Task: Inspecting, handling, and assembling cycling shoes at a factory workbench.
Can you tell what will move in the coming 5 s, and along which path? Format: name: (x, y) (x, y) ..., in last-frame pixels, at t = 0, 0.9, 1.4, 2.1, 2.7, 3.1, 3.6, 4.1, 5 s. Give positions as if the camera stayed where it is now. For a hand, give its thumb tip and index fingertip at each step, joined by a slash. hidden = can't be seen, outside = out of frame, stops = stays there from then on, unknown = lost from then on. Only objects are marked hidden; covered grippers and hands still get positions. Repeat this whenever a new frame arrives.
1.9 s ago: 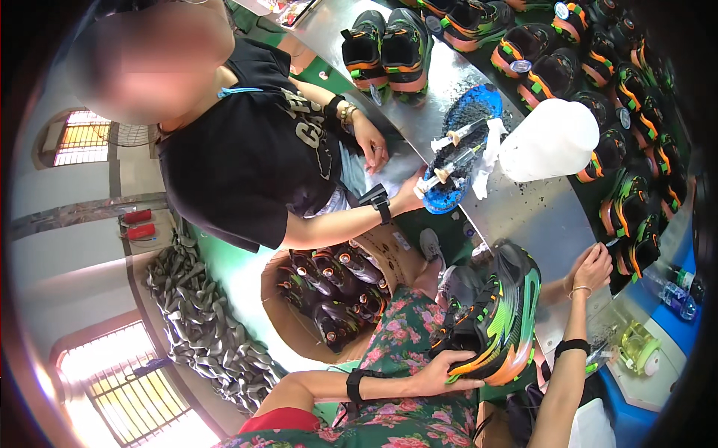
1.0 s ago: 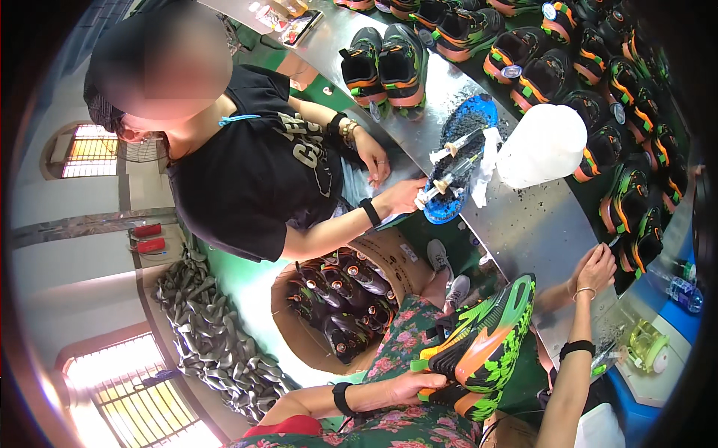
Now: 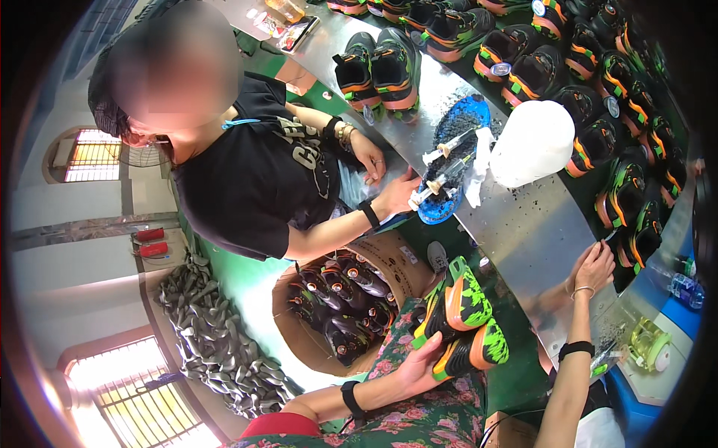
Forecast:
pair of black, green and orange shoes: (460, 321) (491, 289) (488, 288) stops
left hand: (436, 332)/(461, 328) (515, 305)/(513, 292) (511, 304)/(515, 302) (513, 312)/(513, 302) stops

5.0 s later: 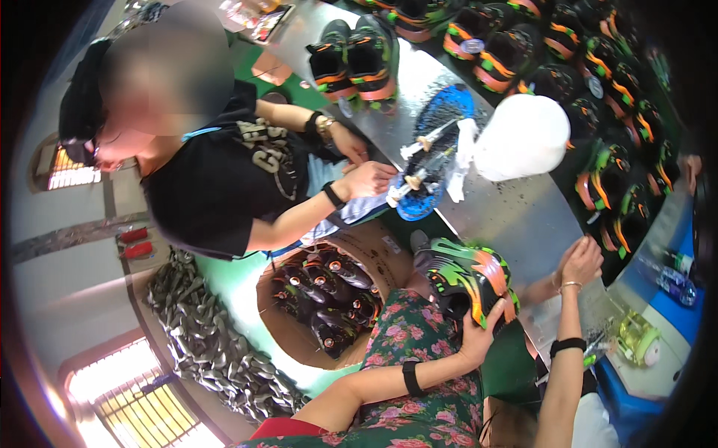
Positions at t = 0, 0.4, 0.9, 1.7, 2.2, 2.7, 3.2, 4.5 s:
pair of black, green and orange shoes: (469, 283) (470, 284) (468, 286) (478, 291) (468, 282) (469, 285) (464, 285) (450, 303)
left hand: (501, 306)/(498, 295) (501, 304)/(498, 295) (480, 298)/(479, 288) (483, 323)/(481, 307) (498, 308)/(495, 300) (494, 308)/(492, 297) (483, 308)/(478, 294) (450, 305)/(457, 299)

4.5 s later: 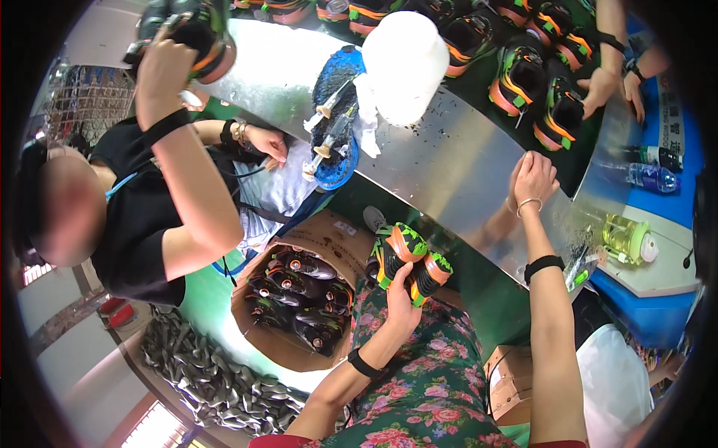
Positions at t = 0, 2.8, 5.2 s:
pair of black, green and orange shoes: (408, 262) (412, 286) (271, 86)
left hand: (408, 264)/(414, 256) (444, 247)/(460, 242) (348, 317)/(348, 309)

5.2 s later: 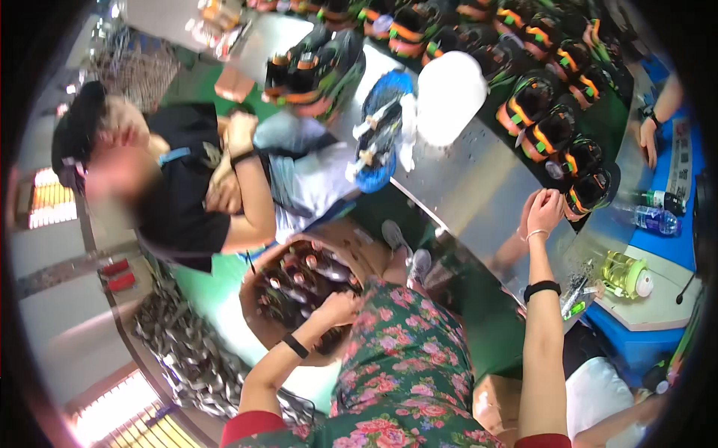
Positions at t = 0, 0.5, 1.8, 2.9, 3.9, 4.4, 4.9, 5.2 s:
black dial-closure shoe (left foot): (310, 330) (310, 330) (317, 323) (406, 272) (471, 194) (474, 204) stops
black dial-closure shoe (right foot): (325, 320) (325, 320) (333, 311) (451, 295) (520, 227) (527, 250) (521, 242) (508, 233)
left hand: (353, 313)/(355, 305) (381, 313)/(380, 306) (318, 336)/(328, 332) (372, 291)/(407, 288) (452, 210)/(481, 221) (467, 239)/(485, 245) (435, 211)/(437, 194) (456, 209)/(457, 185)
right hand: (545, 189)/(546, 195) (554, 181)/(559, 187) (600, 162)/(607, 165) (547, 182)/(550, 189) (541, 193)/(547, 195) (565, 245)/(563, 238) (550, 251)/(558, 247) (536, 234)/(541, 224)

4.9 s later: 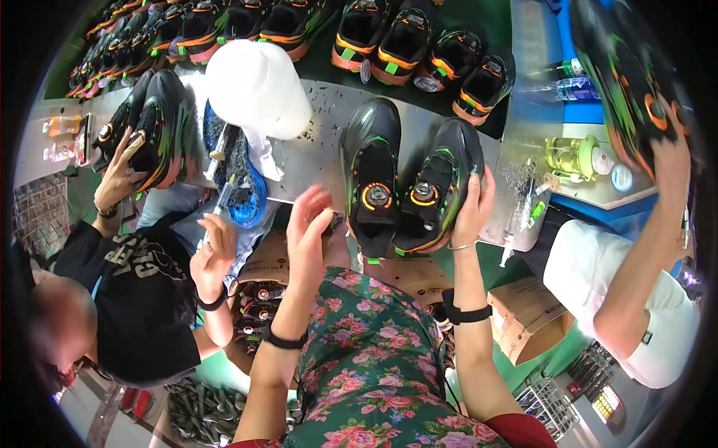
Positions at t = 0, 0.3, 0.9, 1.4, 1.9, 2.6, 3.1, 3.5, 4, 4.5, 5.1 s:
black dial-closure shoe (left foot): (371, 174) (366, 172) (376, 171) (378, 174) (365, 192) (397, 206) (396, 201) (393, 203) (397, 211) (398, 215) (362, 192)
black dial-closure shoe (right foot): (440, 188) (421, 184) (427, 184) (430, 179) (445, 191) (472, 182) (467, 175) (466, 157) hidden hidden (447, 201)
left hand: (327, 212)/(323, 191) (347, 198)/(340, 168) (380, 226)/(336, 179) (359, 226)/(339, 197) (328, 228)/(345, 212) (400, 270)/(359, 203) (403, 251)/(360, 190) (395, 248)/(358, 194) (394, 264)/(361, 198) (379, 261)/(363, 203) (312, 225)/(342, 204)
right hand: (478, 178)/(485, 167) (453, 168)/(454, 154) (453, 221)/(457, 178) (430, 218)/(451, 181) (451, 226)/(436, 213) (479, 224)/(448, 216) (462, 229)/(453, 218) (446, 232)/(439, 222) (442, 247)/(428, 239) (446, 233)/(434, 222) (455, 244)/(461, 224)

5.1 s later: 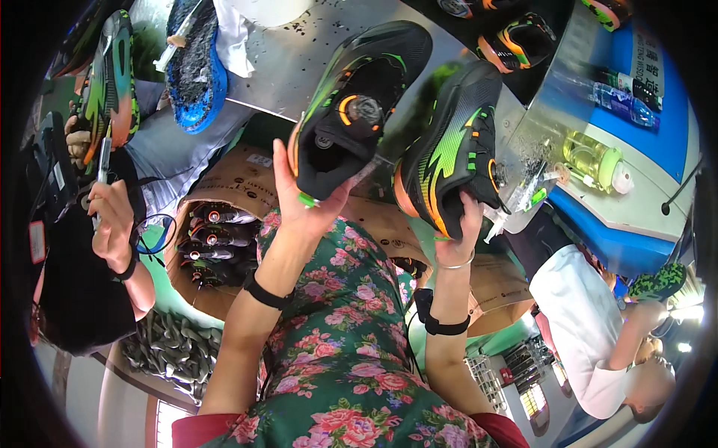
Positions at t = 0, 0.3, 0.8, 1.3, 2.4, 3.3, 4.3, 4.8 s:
black dial-closure shoe (right foot): (452, 151) (470, 158) (467, 168) (440, 185) (434, 187) (426, 185) (434, 141) (425, 140)
left hand: (278, 139)/(323, 120) (307, 188)/(353, 174) (412, 239)/(397, 180) (391, 224)/(410, 197) unknown
right hand: (449, 204)/(462, 183) (485, 194)/(471, 168) (488, 223)/(471, 193) (459, 266)/(487, 208) (411, 272)/(451, 220) (422, 272)/(464, 217) (432, 219)/(458, 184) (410, 171)/(469, 140)

